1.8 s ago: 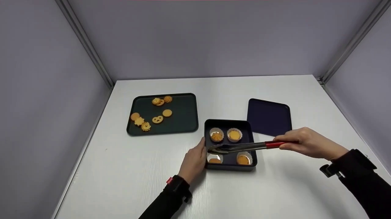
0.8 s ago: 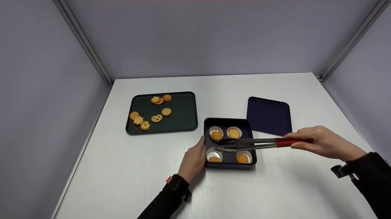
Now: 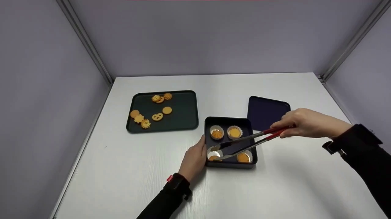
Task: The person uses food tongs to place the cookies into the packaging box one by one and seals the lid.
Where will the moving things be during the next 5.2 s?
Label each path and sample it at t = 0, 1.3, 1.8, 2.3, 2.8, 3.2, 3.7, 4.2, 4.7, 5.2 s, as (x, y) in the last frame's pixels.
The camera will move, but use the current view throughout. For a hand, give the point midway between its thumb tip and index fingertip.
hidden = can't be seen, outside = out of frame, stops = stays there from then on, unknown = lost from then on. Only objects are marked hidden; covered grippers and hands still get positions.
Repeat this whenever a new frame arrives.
metal tongs with red handles: (254, 141) (262, 133) (287, 118) (305, 99) (312, 101) (314, 107) (310, 112) (309, 115) stops
right hand: (276, 134) (285, 131) (315, 122) (325, 110) (328, 114) (326, 120) (322, 124) (320, 131) (318, 134) (317, 136)

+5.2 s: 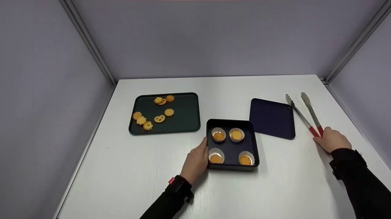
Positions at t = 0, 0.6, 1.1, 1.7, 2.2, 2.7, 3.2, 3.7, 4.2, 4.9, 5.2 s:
dark blue square box lid: (272, 119) (272, 119) (272, 119) (272, 119) (272, 119) (272, 118) (272, 119) (273, 120) (274, 112) (287, 97) (288, 91)
right hand: (319, 139) (315, 124) (292, 120) (271, 125) (268, 130) (269, 133) (271, 135) (273, 136) (280, 117) (307, 91) (310, 90)

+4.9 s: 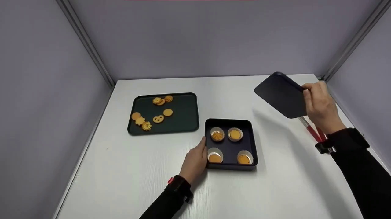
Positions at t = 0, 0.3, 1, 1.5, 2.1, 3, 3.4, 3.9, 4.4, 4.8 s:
dark blue square box lid: (285, 96) (285, 90) (276, 89) (260, 97) (240, 106) (235, 121) (235, 129) (233, 137) (232, 140) (231, 141)
left hand: (205, 141) (205, 142) (205, 141) (205, 126) (209, 115) (208, 115) (210, 122) (210, 129) (209, 133) (209, 135)
right hand: (304, 89) (308, 88) (302, 92) (288, 99) (268, 106) (259, 113) (254, 123) (250, 132) stops

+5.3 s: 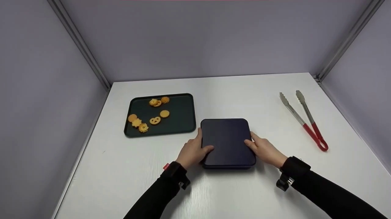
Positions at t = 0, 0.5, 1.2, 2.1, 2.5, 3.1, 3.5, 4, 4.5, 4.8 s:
left hand: (205, 137) (202, 133) (204, 121) (204, 120) (204, 119) (203, 119) (203, 118) (202, 118) (203, 127) (202, 127)
right hand: (246, 135) (248, 133) (229, 162) (230, 157) (229, 156) (248, 119) (243, 118) (244, 116) (248, 127) (249, 127)

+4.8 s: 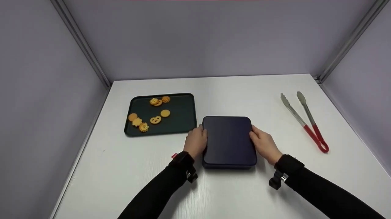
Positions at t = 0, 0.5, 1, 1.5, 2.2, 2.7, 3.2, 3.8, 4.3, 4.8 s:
left hand: (203, 127) (204, 125) (206, 124) (207, 124) (205, 126) (213, 150) (214, 156) (213, 156) (210, 153) (210, 154)
right hand: (250, 127) (251, 123) (249, 121) (248, 119) (247, 123) (237, 149) (237, 157) stops

